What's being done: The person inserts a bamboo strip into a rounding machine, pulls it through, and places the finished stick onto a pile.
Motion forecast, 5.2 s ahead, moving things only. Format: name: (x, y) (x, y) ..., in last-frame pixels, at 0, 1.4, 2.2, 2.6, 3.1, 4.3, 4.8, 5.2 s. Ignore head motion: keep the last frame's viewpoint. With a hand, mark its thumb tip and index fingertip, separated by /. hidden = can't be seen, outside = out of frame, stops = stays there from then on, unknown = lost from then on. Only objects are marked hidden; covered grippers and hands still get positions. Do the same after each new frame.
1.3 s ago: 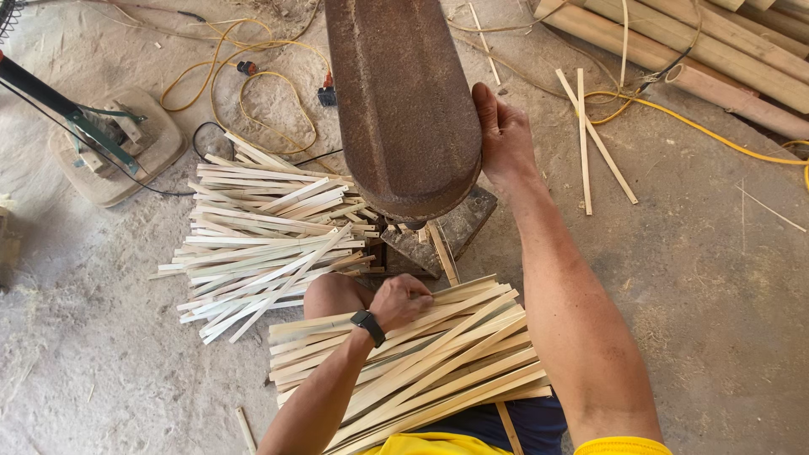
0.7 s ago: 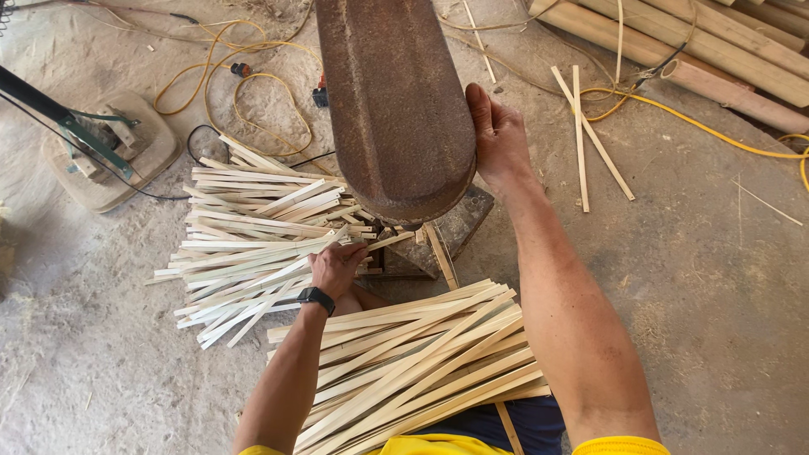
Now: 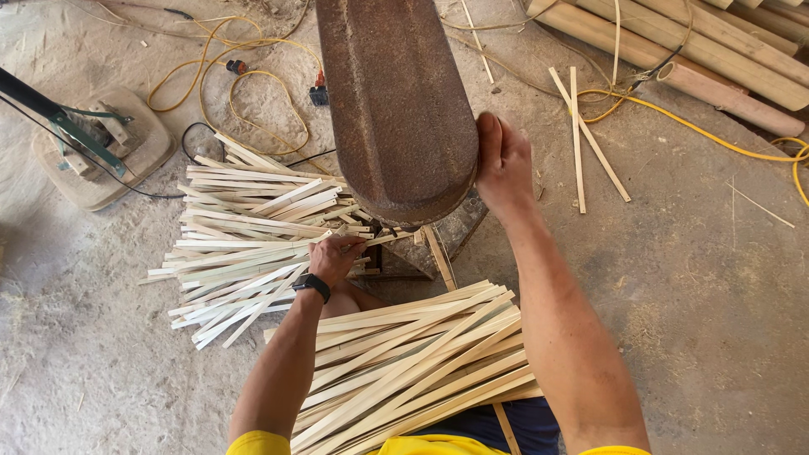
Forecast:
bamboo strip: (321, 253) (330, 259) (278, 263) hidden hidden hidden hidden hidden
bamboo strip: hidden hidden hidden hidden (370, 300) (307, 258) (309, 261) (314, 260)
left hand: (364, 246)/(362, 241) (371, 247)/(368, 243) (323, 250)/(325, 245) (434, 330)/(416, 295) (402, 296)/(397, 301) (367, 243)/(363, 241) (368, 247)/(365, 244) (375, 240)/(373, 237)
right hand: (485, 119)/(470, 151) (498, 96)/(477, 126) (497, 104)/(484, 105) (479, 80)/(460, 93) (478, 83)/(462, 89) (486, 82)/(467, 94) (494, 122)/(475, 151) (498, 139)/(481, 163)

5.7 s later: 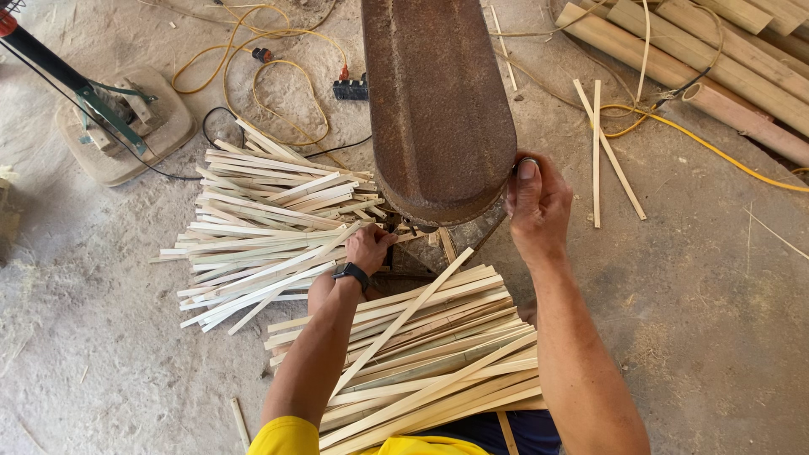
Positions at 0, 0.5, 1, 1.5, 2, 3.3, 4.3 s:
bamboo strip: (344, 255) (346, 257) (347, 257) (264, 301) (240, 432) stops
bamboo strip: (396, 326) (396, 326) (396, 326) (396, 326) (396, 326) (326, 253) (327, 253)
machine lever with black knob: (518, 171) (520, 196) (521, 129) hidden hidden (516, 136) (521, 149)
left hand: (395, 236)/(386, 238) (396, 237)/(384, 240) (393, 237)/(386, 239) (262, 283)/(259, 286) (398, 269)/(399, 259) (393, 242)/(392, 236) (396, 241)/(395, 234)
right hand: (526, 166)/(504, 168) (518, 193)/(504, 188) (514, 111)/(497, 120) (693, 121)/(693, 109) (601, 103)/(581, 98) (515, 117)/(486, 131) (522, 136)/(499, 144)

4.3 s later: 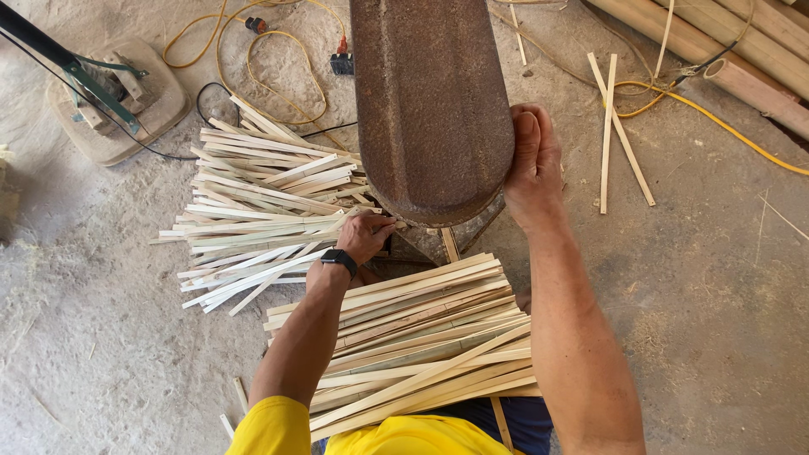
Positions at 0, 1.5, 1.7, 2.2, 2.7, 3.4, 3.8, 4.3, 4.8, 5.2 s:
bamboo strip: (322, 240) (322, 239) (322, 239) (322, 239) (321, 240) (290, 265) (279, 326) (272, 321) (258, 283) (258, 283)
machine lever with black knob: (522, 133) (519, 159) (520, 163) (521, 179) (522, 201) hidden hidden hidden hidden hidden
left hand: (393, 226)/(393, 220) (393, 226)/(393, 219) (394, 226)/(393, 219) (393, 226)/(393, 220) (394, 227)/(393, 219) (361, 240)/(362, 232) (343, 286)/(347, 285) (339, 281)/(347, 278) (429, 274)/(423, 276) (414, 261)/(424, 258)
right hand: (524, 118)/(498, 127) (527, 154)/(506, 153) (529, 157)/(508, 157) (530, 174)/(511, 172) (529, 201)/(511, 197) (521, 57)/(481, 91) (525, 55)/(490, 69) (522, 51)/(492, 57) (529, 57)/(497, 62) (522, 59)/(489, 73)

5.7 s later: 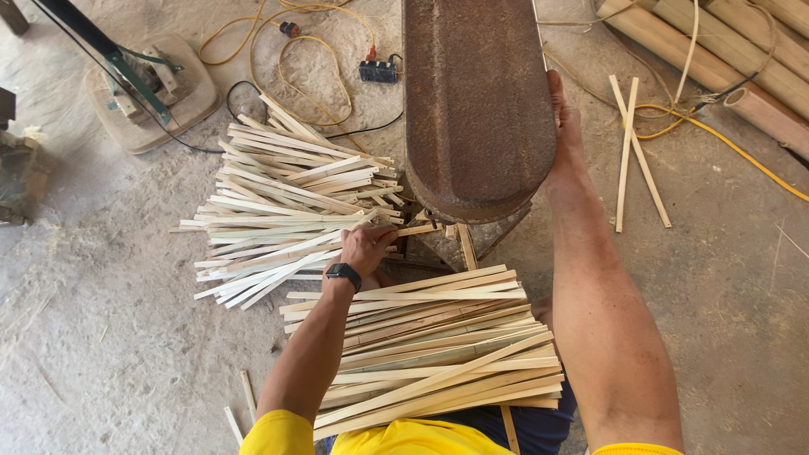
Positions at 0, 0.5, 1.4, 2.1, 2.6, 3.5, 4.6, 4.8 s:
bamboo strip: (348, 243) (348, 232) (349, 234) (349, 232) (349, 232) (330, 231) hidden hidden
bamboo strip: hidden hidden hidden hidden hidden hidden (351, 262) (331, 254)
machine lever with black knob: hidden hidden (556, 158) (555, 170) (556, 181) hidden hidden hidden
left hand: (395, 234)/(393, 229) (398, 227)/(399, 223) (406, 228)/(401, 226) (415, 225)/(404, 229) (415, 225)/(404, 228) (389, 223)/(382, 223) (411, 249)/(408, 240) (403, 236)/(401, 229)
right hand: (555, 75)/(521, 90) (557, 80)/(522, 90) (565, 155)/(538, 150) (564, 169)/(540, 167) (567, 184)/(544, 179) (560, 101)/(511, 110) (557, 105)/(518, 99) (560, 105)/(516, 101)

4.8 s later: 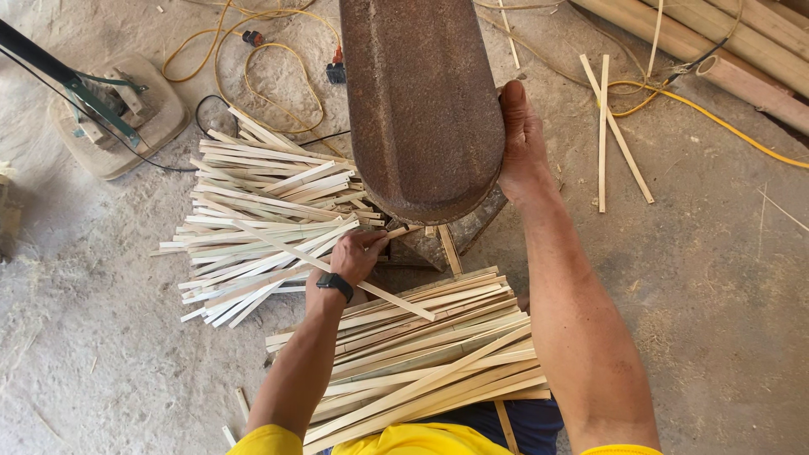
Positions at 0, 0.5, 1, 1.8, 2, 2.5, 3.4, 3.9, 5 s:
bamboo strip: (313, 264) (319, 251) (322, 251) (326, 249) (327, 248) (328, 248) (328, 248) (328, 249) (295, 261)
bamboo strip: (338, 273) (338, 273) (338, 273) (338, 273) (338, 273) (338, 273) (338, 273) (338, 273) (281, 261)
machine lever with black knob: hidden hidden (514, 129) (518, 135) (519, 136) (521, 140) (522, 159) (522, 183) hidden
left hand: (385, 239)/(383, 231) (388, 233)/(387, 226) (386, 233)/(386, 226) (386, 232)/(387, 223) (386, 230)/(388, 222) (388, 229)/(388, 223) (388, 231)/(389, 223) (388, 232)/(388, 224) (357, 281)/(356, 262)
right hand: (517, 94)/(478, 92) (520, 94)/(473, 99) (521, 122)/(490, 134) (520, 110)/(483, 118) (519, 107)/(482, 119) (528, 137)/(496, 139) (534, 162)/(509, 156) (536, 179)/(515, 178) (516, 64)/(474, 85)

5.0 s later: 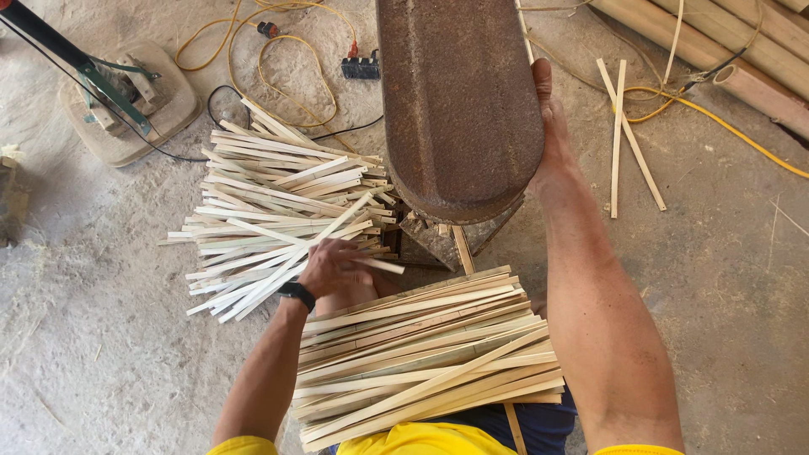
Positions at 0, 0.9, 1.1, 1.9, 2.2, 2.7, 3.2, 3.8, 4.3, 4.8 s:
bamboo strip: (316, 246) (338, 247) (339, 246) (339, 246) (341, 246) (341, 246) (341, 247) (333, 243) (284, 229) (284, 229)
machine lever with black knob: hidden hidden hidden (553, 132) (551, 146) (549, 158) (548, 176) hidden hidden hidden
left hand: (365, 276)/(365, 257) (403, 230)/(403, 221) (404, 228)/(405, 221) (407, 225)/(407, 221) (407, 226)/(407, 221) (406, 227)/(407, 221) (406, 227)/(407, 222) (403, 229)/(403, 225) (445, 285)/(439, 284) (430, 261)/(427, 257)
right hand: (549, 66)/(500, 85) (550, 68)/(500, 93) (547, 71)/(501, 100) (571, 128)/(526, 136) (566, 148)/(526, 144) (566, 161)/(532, 159) (560, 177)/(535, 178) (556, 82)/(503, 103) (550, 80)/(489, 103) (552, 83)/(492, 97)

